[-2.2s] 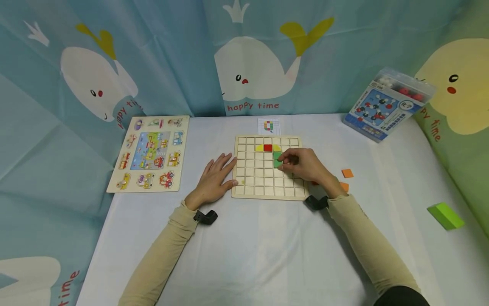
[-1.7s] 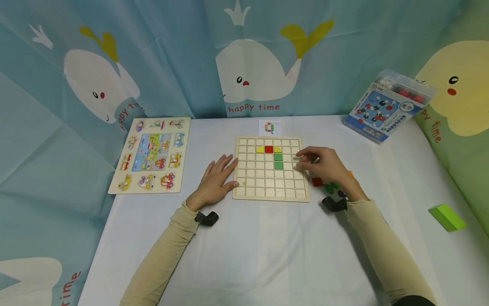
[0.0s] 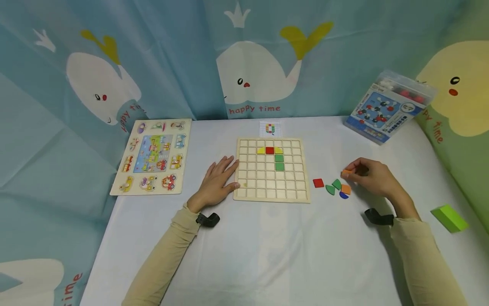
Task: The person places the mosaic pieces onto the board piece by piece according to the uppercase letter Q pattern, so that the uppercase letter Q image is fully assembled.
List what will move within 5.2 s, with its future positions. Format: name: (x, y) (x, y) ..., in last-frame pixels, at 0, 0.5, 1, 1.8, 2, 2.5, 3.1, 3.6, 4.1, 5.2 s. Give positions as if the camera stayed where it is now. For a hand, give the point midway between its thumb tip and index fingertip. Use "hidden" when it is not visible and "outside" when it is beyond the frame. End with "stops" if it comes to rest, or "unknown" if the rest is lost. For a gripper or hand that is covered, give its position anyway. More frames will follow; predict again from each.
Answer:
orange square tile: (347, 173) (339, 166) (319, 163) (295, 157) (290, 157) (279, 154) (272, 157) (264, 160) stops
right hand: (355, 174) (343, 165) (326, 165) (305, 158) (300, 157) (289, 155) (282, 157) (273, 159) stops

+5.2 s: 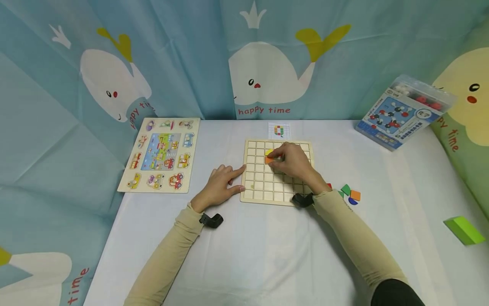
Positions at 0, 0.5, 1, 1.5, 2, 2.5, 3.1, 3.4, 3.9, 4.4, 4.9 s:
orange square tile: (355, 196) (355, 196) (355, 196) (355, 196) (355, 196) (355, 196) (356, 198) (357, 197) (362, 192) (355, 180) (332, 172)
right hand: (279, 162) (278, 161) (279, 162) (283, 161) (327, 162) (360, 180) (365, 201) (365, 200) (369, 188) (360, 181) (341, 172)

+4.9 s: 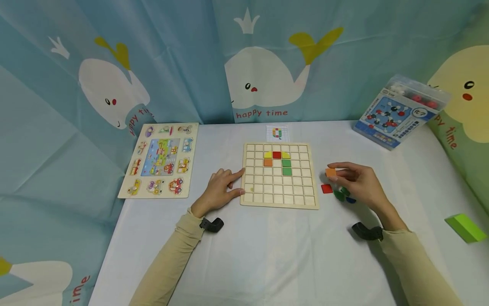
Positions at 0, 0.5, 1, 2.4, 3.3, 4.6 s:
orange square tile: (331, 173) (305, 164) (283, 164) (268, 170) stops
right hand: (339, 172) (315, 165) (293, 165) (277, 170) (292, 170) (345, 199)

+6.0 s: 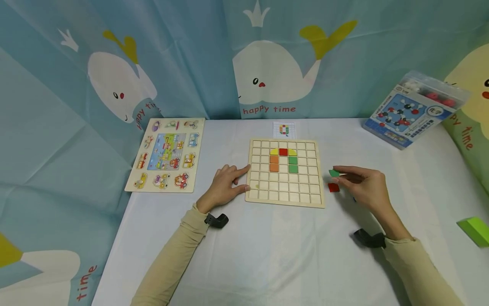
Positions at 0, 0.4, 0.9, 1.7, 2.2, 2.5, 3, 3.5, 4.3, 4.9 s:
green quarter-circle tile: (334, 173) (315, 173) (293, 171) (274, 175) stops
right hand: (345, 174) (325, 174) (303, 174) (284, 178) (284, 179) (286, 178) (294, 177) (335, 184) (344, 189) (342, 182)

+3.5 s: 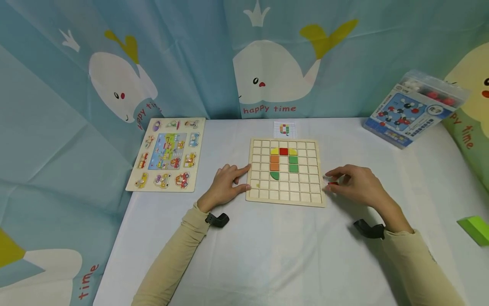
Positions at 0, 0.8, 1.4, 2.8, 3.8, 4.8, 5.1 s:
red square tile: (334, 186) (334, 186) (332, 179) (290, 173) (284, 176) stops
right hand: (335, 183) (345, 188) (342, 182) (301, 174) (295, 177) (353, 182) (361, 189)

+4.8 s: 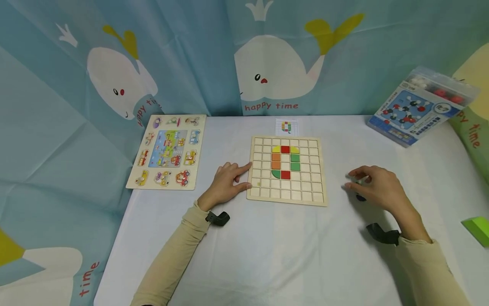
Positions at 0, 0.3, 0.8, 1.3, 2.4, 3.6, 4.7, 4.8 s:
green quarter-circle tile: (356, 187) (356, 187) (355, 182) (349, 173) (300, 173) (295, 174) stops
right hand: (356, 181) (364, 188) (362, 183) (353, 174) (309, 175) (306, 175) (356, 190) (361, 194)

